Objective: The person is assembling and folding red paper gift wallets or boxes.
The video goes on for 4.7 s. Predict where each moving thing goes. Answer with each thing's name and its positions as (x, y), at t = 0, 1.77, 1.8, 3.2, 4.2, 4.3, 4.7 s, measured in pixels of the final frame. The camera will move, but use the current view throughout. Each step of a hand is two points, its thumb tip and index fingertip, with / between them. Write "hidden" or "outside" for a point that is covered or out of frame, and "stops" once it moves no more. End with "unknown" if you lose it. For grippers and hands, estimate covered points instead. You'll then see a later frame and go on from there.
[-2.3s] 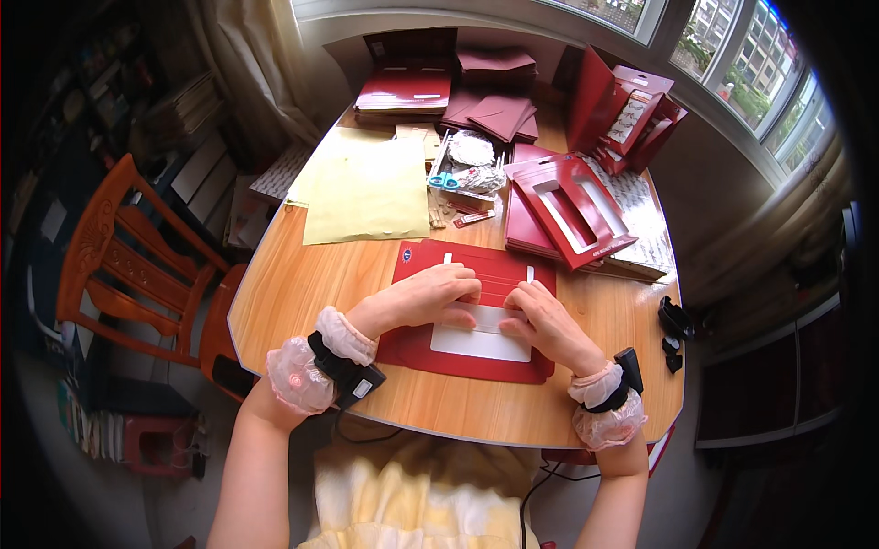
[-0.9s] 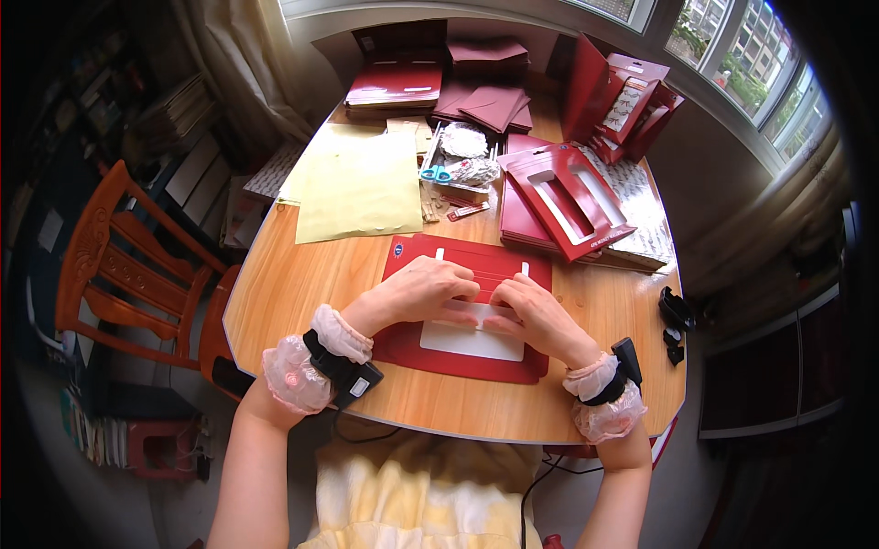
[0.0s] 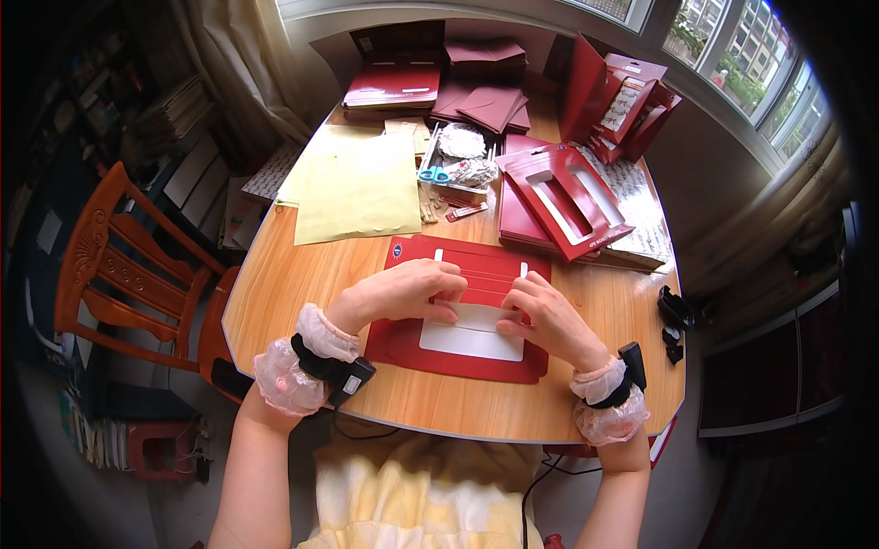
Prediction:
red cardboard money-wallet package with two flaps: (463, 309) (461, 307) (461, 307) (462, 308) (463, 325) (465, 331) (483, 318)
left hand: (453, 318)/(443, 303) (448, 329)/(433, 305) (448, 329)/(433, 305) (441, 328)/(435, 305) (432, 345)/(436, 330) (428, 344)/(433, 330) (440, 298)/(440, 281)
right hand: (500, 324)/(511, 311) (515, 353)/(494, 321) (520, 353)/(498, 321) (517, 347)/(491, 316) (484, 304)/(490, 250) (486, 304)/(493, 257) (522, 271)/(524, 266)

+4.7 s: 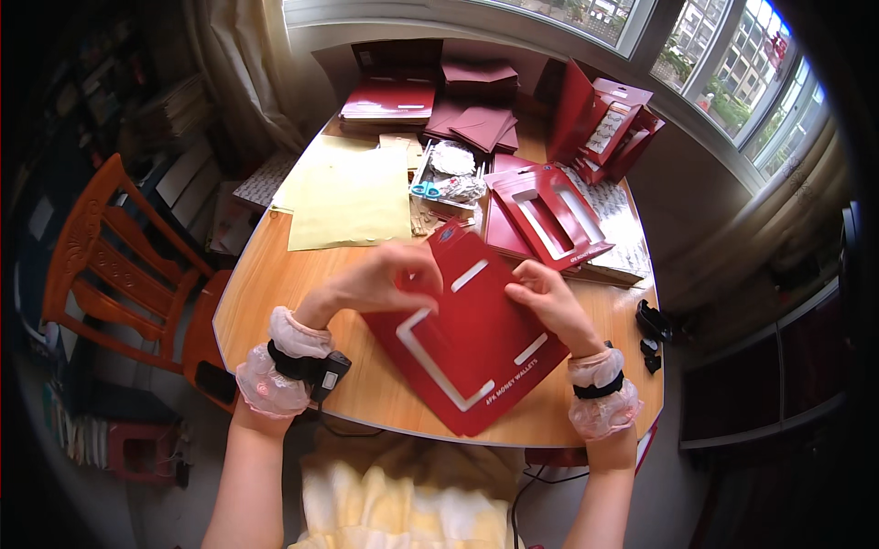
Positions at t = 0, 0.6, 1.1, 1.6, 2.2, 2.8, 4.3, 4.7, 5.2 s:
red cardboard money-wallet package with two flaps: (467, 327) (471, 245) (452, 253) (455, 264) (453, 282) (459, 316) stops
left hand: (428, 306)/(428, 290) (417, 231)/(417, 213) (412, 233)/(408, 218) (420, 245)/(419, 225) (420, 253)/(418, 238) (403, 270)/(386, 248) (439, 354)/(438, 334) (438, 348)/(436, 331) (442, 340)/(437, 329)
right hand: (505, 283)/(507, 279) (502, 289)/(500, 270) (495, 339)/(497, 348) (515, 296)/(516, 283) (480, 344)/(484, 315) (469, 370)/(470, 343) (478, 361)/(484, 342) (476, 357)/(483, 340) (476, 350)/(485, 340)

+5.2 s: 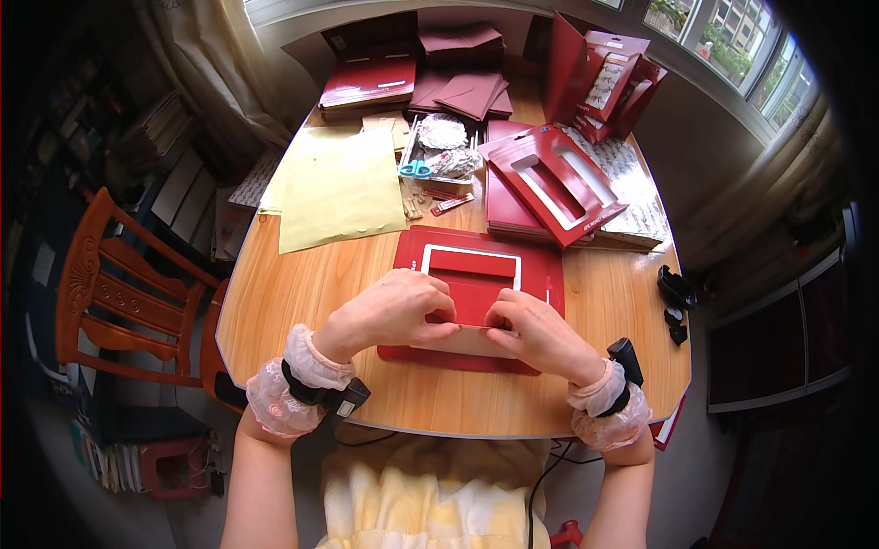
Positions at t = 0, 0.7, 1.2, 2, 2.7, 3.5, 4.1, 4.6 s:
left hand: (451, 329)/(445, 318) (451, 312)/(450, 299) (453, 309)/(450, 287) (434, 318)/(444, 305) (428, 328)/(450, 318) (445, 324)/(454, 302) (457, 319)/(450, 300) (459, 323)/(447, 301)
right hand: (488, 337)/(497, 325) (489, 316)/(489, 298) (495, 314)/(476, 290) (491, 333)/(443, 324) (518, 340)/(477, 329) (515, 336)/(497, 324) (491, 326)/(496, 304) (496, 325)/(503, 307)

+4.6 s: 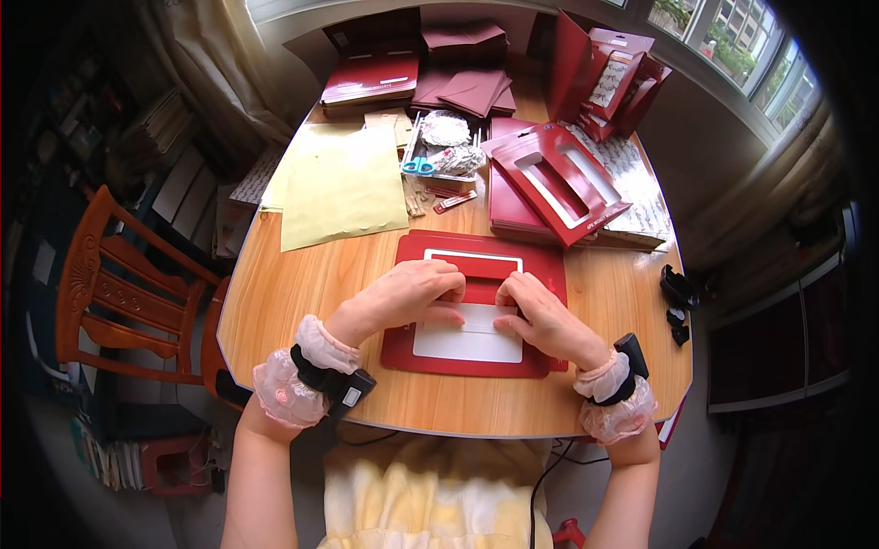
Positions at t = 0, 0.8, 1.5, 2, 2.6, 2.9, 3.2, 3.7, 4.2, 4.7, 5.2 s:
red cardboard money-wallet package with two flaps: (472, 302) (472, 305) (470, 304) (470, 305) (471, 308) (468, 307) (468, 306) (468, 307) (466, 309) (451, 322) (452, 321)
left hand: (460, 321)/(449, 299) (446, 327)/(442, 307) (439, 334)/(481, 321) (442, 346)/(483, 333) (458, 341)/(444, 316) (448, 341)/(425, 318) (439, 339)/(416, 317) (432, 338)/(420, 314) (433, 341)/(425, 320) (454, 358)/(438, 334) (423, 351)/(404, 328)
right hand: (498, 323)/(505, 306) (500, 324)/(507, 306) (502, 334)/(500, 325) (508, 342)/(505, 337) (492, 361)/(474, 324) (497, 358)/(475, 320) (523, 358)/(502, 321) (524, 355)/(512, 327) (525, 343)/(509, 333) (505, 348)/(486, 333) (485, 361)/(454, 338)

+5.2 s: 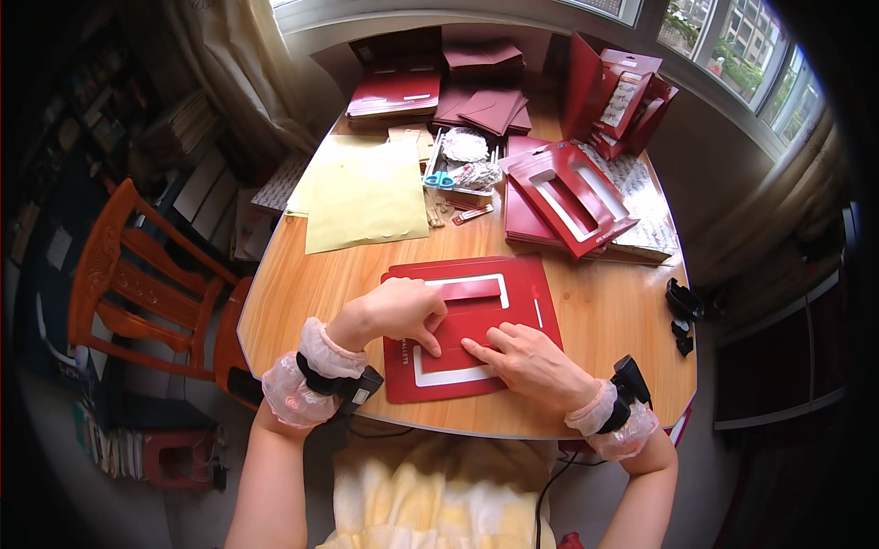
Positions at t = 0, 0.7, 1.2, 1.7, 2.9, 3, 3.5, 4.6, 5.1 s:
red cardboard money-wallet package with two flaps: (467, 327) (468, 326) (466, 327) (466, 325) (467, 334) (468, 327) (474, 320) (476, 310) (459, 329)
left hand: (438, 354)/(420, 332) (425, 357)/(412, 337) (424, 356)/(410, 337) (420, 352)/(407, 334) (415, 289)/(415, 274) (420, 278)/(419, 271) (431, 262)/(435, 257) (424, 254)/(429, 248) (422, 267)/(427, 264)
right hand: (497, 366)/(468, 342) (485, 364)/(447, 345) (513, 359)/(492, 346) (519, 350)/(509, 347) (548, 297)/(550, 274) (550, 292)/(548, 281) (549, 303)/(553, 288) (561, 284)/(558, 282) (614, 256)/(614, 257)

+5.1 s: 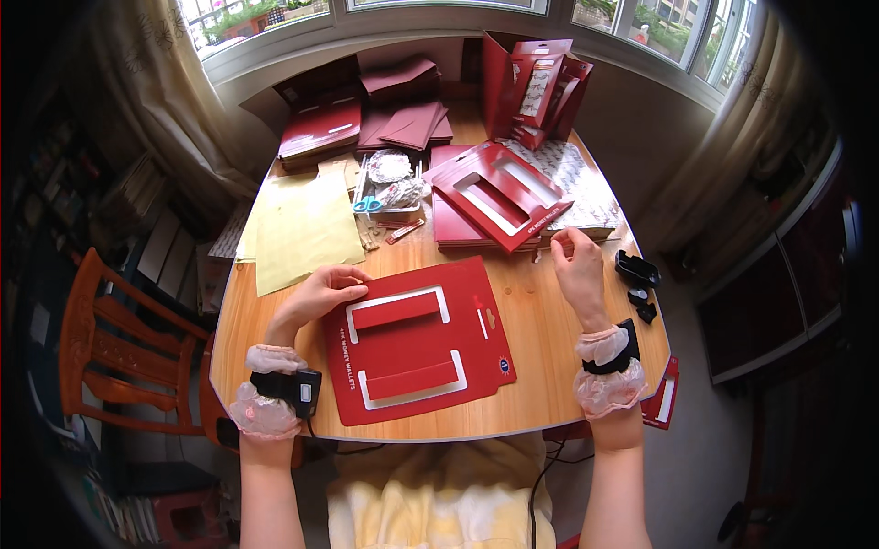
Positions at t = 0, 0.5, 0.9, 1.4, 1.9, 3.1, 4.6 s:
red cardboard money-wallet package with two flaps: (413, 342) (423, 297) (433, 221) (425, 264) (444, 270) (462, 282) (457, 260)
left hand: (366, 289)/(371, 285) (352, 262)/(359, 257) (352, 245)/(357, 234) (368, 260)/(375, 245) (371, 263)/(356, 224) (392, 287)/(382, 275) (406, 287)/(382, 225)
right hand: (554, 241)/(554, 242) (502, 272)/(496, 274) (487, 293)/(475, 283) (494, 272)/(489, 270) (519, 249)/(513, 245) (527, 245)/(523, 239) (437, 338)/(441, 307)

